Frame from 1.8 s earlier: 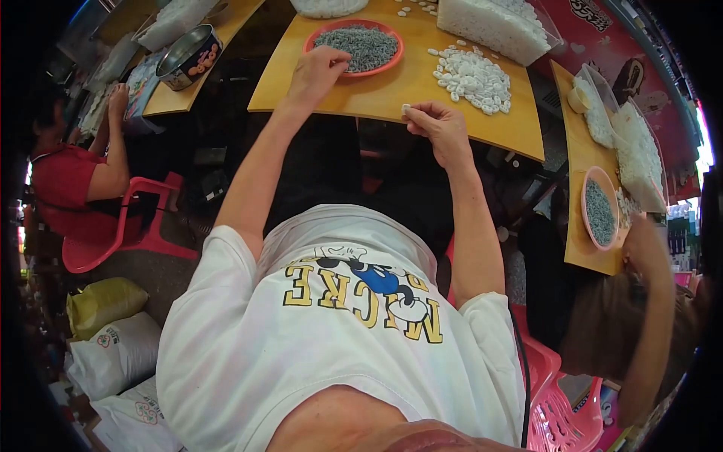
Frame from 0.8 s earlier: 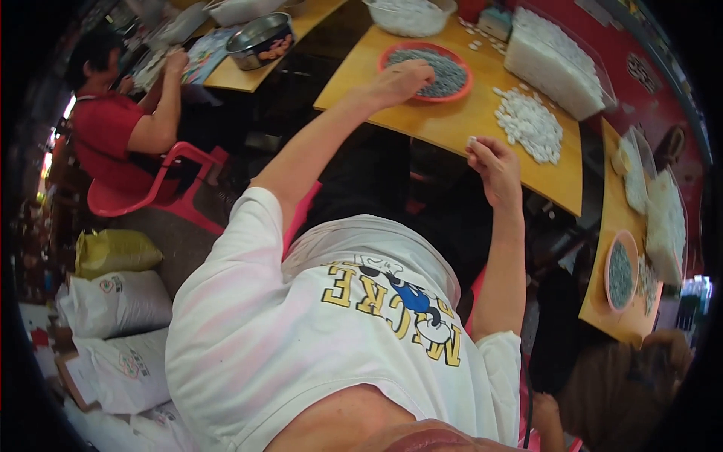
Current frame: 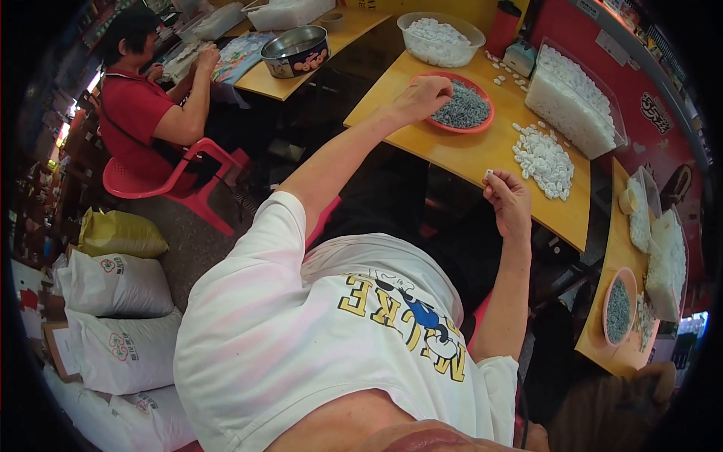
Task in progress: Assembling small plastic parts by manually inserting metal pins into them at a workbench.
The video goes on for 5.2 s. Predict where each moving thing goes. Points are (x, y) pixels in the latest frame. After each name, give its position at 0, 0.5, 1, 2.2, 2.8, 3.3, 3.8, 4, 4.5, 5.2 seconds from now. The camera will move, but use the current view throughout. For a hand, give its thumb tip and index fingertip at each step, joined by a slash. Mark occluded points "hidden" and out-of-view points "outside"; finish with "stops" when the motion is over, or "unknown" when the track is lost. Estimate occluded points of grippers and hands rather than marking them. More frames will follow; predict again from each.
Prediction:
small white plastic housing: (490, 173) (490, 172) (486, 173) (483, 174) (480, 176) (468, 177) stops
left hand: (449, 101)/(449, 95) (451, 98)/(450, 95) (455, 127)/(458, 124) (442, 145)/(444, 140) (457, 163)/(460, 155) (457, 165)/(460, 160) stops

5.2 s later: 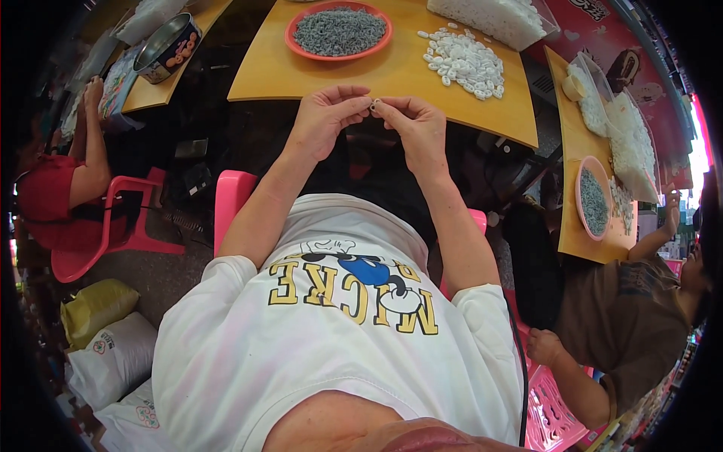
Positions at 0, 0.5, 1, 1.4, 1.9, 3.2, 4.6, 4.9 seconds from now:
left hand: (363, 99)/(366, 91) (371, 102)/(374, 107) (375, 104)/(378, 110) (375, 100)/(378, 105) (374, 102)/(376, 108) (359, 99)/(364, 105) (376, 105)/(380, 108) (374, 103)/(379, 109)

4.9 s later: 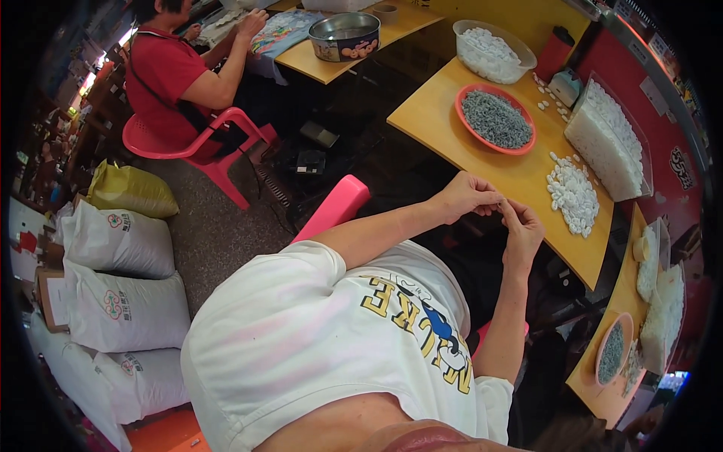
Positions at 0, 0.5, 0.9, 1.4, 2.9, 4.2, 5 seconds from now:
small white plastic housing: (504, 200) (503, 199) (597, 227) (590, 219) (520, 202) (513, 198) (508, 194)
left hand: (501, 196)/(501, 203) (490, 186)/(491, 191) (540, 173)/(547, 165) (550, 182)/(550, 176) (498, 186)/(507, 180) unknown
right hand: (507, 203)/(507, 200) (507, 203)/(507, 200) (591, 228)/(594, 226) (589, 221)/(590, 219) (526, 206)/(525, 197) (517, 201)/(516, 199) (514, 199)/(515, 191)

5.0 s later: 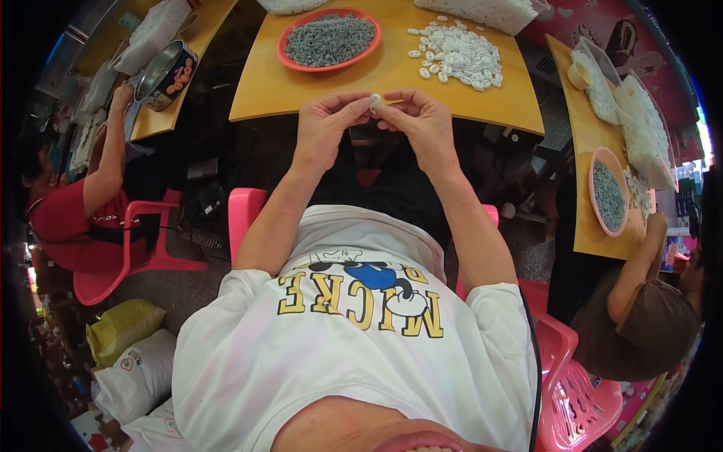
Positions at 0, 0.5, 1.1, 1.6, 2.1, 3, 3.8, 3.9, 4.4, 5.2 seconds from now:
small white plastic housing: (375, 105) (378, 102) (382, 107) (384, 105) (359, 94) (393, 90) (383, 88) (379, 86) hidden hidden
white oval plastic cap: (375, 99) (380, 97) (383, 104) (386, 103) (359, 94) (394, 88) (383, 88) (379, 86) hidden hidden
left hand: (363, 101)/(369, 93) (369, 114)/(374, 91) (371, 114)/(378, 94) (374, 114)/(378, 97) (350, 89)/(355, 81) (382, 85)/(386, 80) (371, 83)/(375, 78) (367, 83)/(371, 78) outside (425, 62)/(422, 60)
right hand: (382, 106)/(382, 96) (385, 109)/(380, 90) (389, 115)/(384, 96) (391, 113)/(386, 96) (440, 81)/(438, 68) (395, 103)/(398, 79) (393, 103)/(397, 77) (397, 99)/(402, 73) (443, 77)/(437, 65) (501, 71)/(494, 63)

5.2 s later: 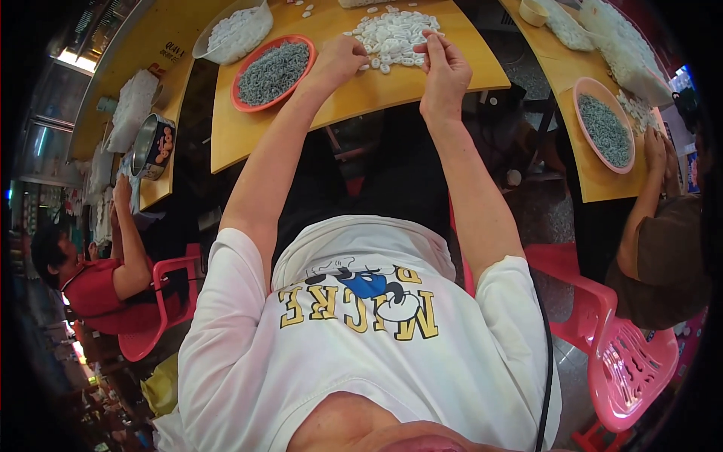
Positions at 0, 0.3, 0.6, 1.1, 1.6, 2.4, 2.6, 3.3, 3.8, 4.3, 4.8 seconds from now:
small white plastic housing: (428, 33) (389, 50) (349, 75) (352, 99) (366, 88) (366, 100) (366, 89) (359, 69) (352, 92) (336, 103) (332, 108)
left hand: (367, 60)/(365, 59) (356, 59)/(352, 55) (344, 79)/(342, 74) (344, 106)/(344, 101) (289, 87)/(289, 80) (277, 88)/(273, 85) (272, 85)/(270, 81) (260, 75)/(260, 69) (262, 73)/(263, 67) (302, 104)/(304, 96) (314, 112)/(314, 104)
right hand: (434, 38)/(425, 34) (402, 51)/(393, 48) (359, 74)/(350, 77) (355, 101)/(350, 99) (369, 88)/(367, 86) (371, 100)/(367, 93) (372, 90)/(368, 85) (366, 70)/(362, 63) (356, 91)/(353, 87) (342, 101)/(339, 99) (337, 109)/(336, 104)

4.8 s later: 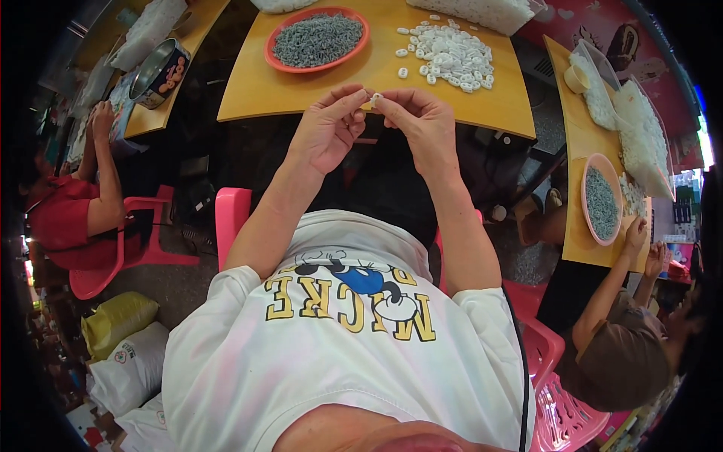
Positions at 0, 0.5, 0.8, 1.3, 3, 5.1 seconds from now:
small white plastic housing: (376, 99) (377, 102) (375, 104) (375, 100) (418, 75) (373, 105)
left hand: (356, 95)/(358, 87) (360, 100)/(360, 88) (363, 103)/(361, 87) (358, 95)/(364, 86) (329, 49)/(329, 40) (343, 97)/(351, 86)
right hand: (382, 102)/(381, 97) (381, 104)/(382, 101) (378, 107)/(379, 104) (380, 102)/(379, 98) (424, 77)/(423, 70) (380, 108)/(375, 97)

